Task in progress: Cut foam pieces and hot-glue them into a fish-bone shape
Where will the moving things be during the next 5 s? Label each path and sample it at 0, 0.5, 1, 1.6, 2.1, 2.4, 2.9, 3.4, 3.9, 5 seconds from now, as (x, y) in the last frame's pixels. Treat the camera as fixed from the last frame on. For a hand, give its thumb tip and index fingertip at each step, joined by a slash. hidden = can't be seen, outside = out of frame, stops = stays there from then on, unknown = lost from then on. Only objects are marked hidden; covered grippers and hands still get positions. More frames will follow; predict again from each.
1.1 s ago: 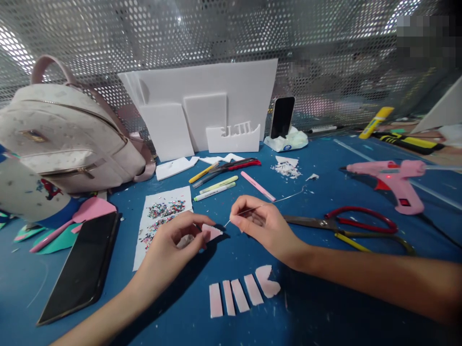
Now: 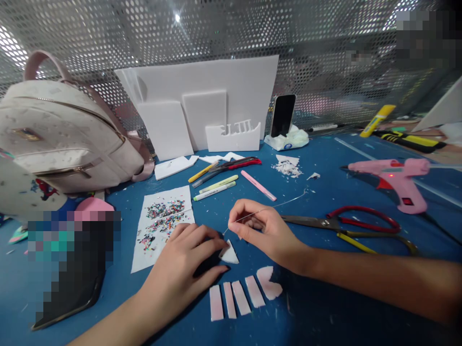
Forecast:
triangular foam fish head: (230, 254) (230, 254) (224, 252) (222, 251) stops
thin metal wire: (267, 209) (261, 220) (278, 222) (287, 231) (280, 236) (278, 223) (276, 229) (272, 218) (261, 215) (254, 205)
left hand: (225, 262)/(231, 250) (221, 263)/(216, 252) (217, 328)/(226, 262) (222, 327)/(227, 259) (224, 335)/(227, 262) (223, 331)/(227, 261) (223, 331)/(227, 261) (224, 333)/(228, 262) (207, 270)/(214, 267) (210, 270)/(210, 257)
right hand: (228, 224)/(232, 226) (226, 247)/(228, 249) (222, 249)/(225, 250) (222, 247)/(224, 249) (221, 248)/(223, 254) (221, 246)/(222, 251) (222, 247)/(223, 254) (220, 242)/(223, 250) (222, 243)/(224, 246) (220, 237)/(224, 241)

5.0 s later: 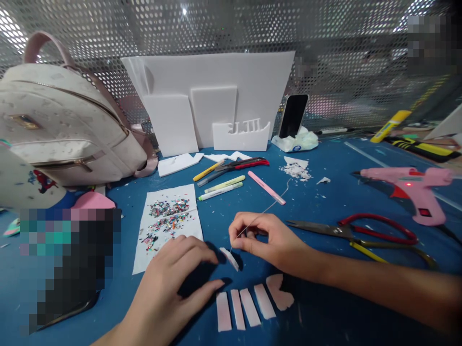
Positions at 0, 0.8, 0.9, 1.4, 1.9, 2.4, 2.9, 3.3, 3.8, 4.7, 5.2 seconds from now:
triangular foam fish head: (230, 258) (223, 262) (221, 261) (222, 264) (222, 267) (219, 265) (220, 266) (219, 265) (218, 264) (225, 277) (233, 314)
thin metal wire: (267, 210) (267, 211) (268, 213) (294, 242) (300, 304) (302, 286) (298, 305) (302, 282) (288, 234) (221, 231) (216, 229)
left hand: (219, 277)/(219, 264) (217, 258)/(221, 266) (214, 257)/(219, 266) (215, 262)/(217, 274) (216, 262)/(213, 278) (210, 262)/(204, 280) (211, 262)/(204, 279) (210, 263)/(204, 280) (210, 259)/(205, 276) (219, 271)/(216, 289) (219, 309)/(222, 327)
right hand: (230, 243)/(234, 247) (231, 242)/(234, 244) (232, 240)/(234, 243) (235, 248)/(236, 254) (240, 253)/(232, 261) (241, 257)/(236, 260) (242, 256)/(233, 263) (242, 256)/(239, 266) (239, 235)/(241, 242) (239, 268)/(239, 273) (221, 228)/(224, 232)

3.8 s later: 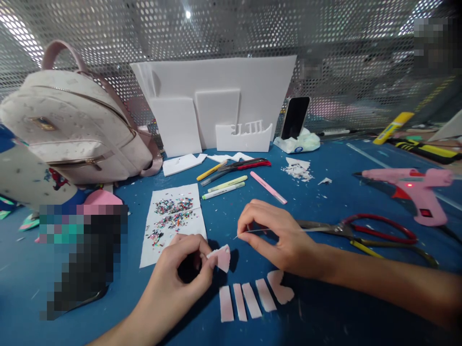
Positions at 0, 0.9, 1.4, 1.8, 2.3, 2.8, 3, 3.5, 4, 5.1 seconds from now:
triangular foam fish head: (222, 258) (228, 270) (236, 302) (243, 329) (243, 329) (241, 325) (239, 324) (206, 271) (200, 273) (189, 284)
thin metal wire: (289, 231) (224, 228) (219, 226) (223, 228) (228, 231) (233, 234) (233, 234) (233, 234) (225, 227) hidden
left hand: (213, 254)/(209, 270) (223, 264)/(220, 282) (223, 299)/(226, 315) (230, 327)/(239, 332) (229, 322)/(242, 329) (227, 320)/(239, 330) (223, 317)/(240, 329) (200, 267)/(192, 278) (180, 271)/(183, 274) (188, 307)/(201, 275)
right hand: (241, 231)/(243, 237) (242, 261)/(241, 266) (224, 224)/(227, 228) (211, 224)/(211, 228) (209, 231)/(212, 231) (273, 180)/(272, 180) (302, 160)/(302, 165) (262, 234)/(261, 228) (241, 232)/(243, 232) (301, 318)/(281, 269)

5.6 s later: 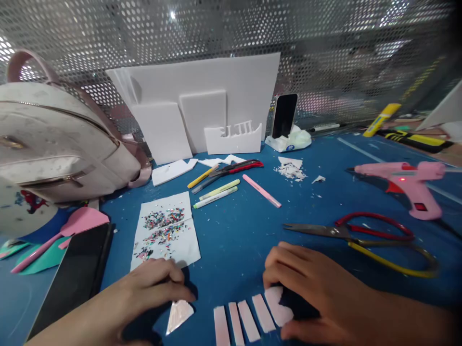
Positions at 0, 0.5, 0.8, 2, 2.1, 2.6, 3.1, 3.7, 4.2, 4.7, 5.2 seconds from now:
triangular foam fish head: (178, 314) (175, 321) (185, 324) (196, 282) (196, 281) (193, 322) (198, 328) stops
pink and white foam strip: (221, 326) (221, 326) (221, 326) (221, 326) (221, 326) (221, 326) (218, 323) (218, 297) (218, 323) stops
heart-shaped foam fish tail: (278, 307) (277, 305) (276, 304) (276, 304) (276, 304) (276, 300) (276, 297) stops
right hand: (280, 345)/(268, 295) (277, 338)/(266, 293) (274, 335)/(265, 291) (277, 331)/(265, 294) (277, 331)/(265, 294) (278, 320)/(267, 291) (281, 315)/(268, 289) stops

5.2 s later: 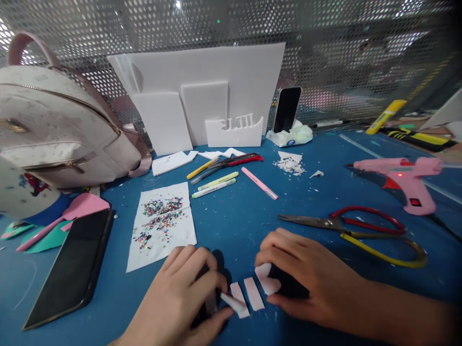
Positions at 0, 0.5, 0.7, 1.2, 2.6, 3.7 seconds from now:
narrow pink and white foam strip: (232, 303) (231, 300) (219, 297) (225, 298) stops
pink and white foam strip: (239, 298) (239, 298) (239, 298) (239, 298) (237, 288) (229, 265)
left hand: (225, 299)/(224, 293) (221, 297)/(225, 294) (218, 293)/(214, 291) (220, 322)/(205, 286) (237, 283)/(243, 289) (232, 269)/(233, 257)

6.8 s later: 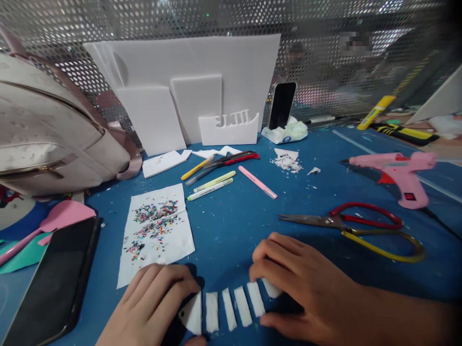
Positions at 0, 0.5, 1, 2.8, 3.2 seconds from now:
right hand: (261, 325)/(254, 286) (278, 312)/(266, 275) (264, 328)/(254, 287) (280, 304)/(264, 280) (282, 308)/(265, 276)

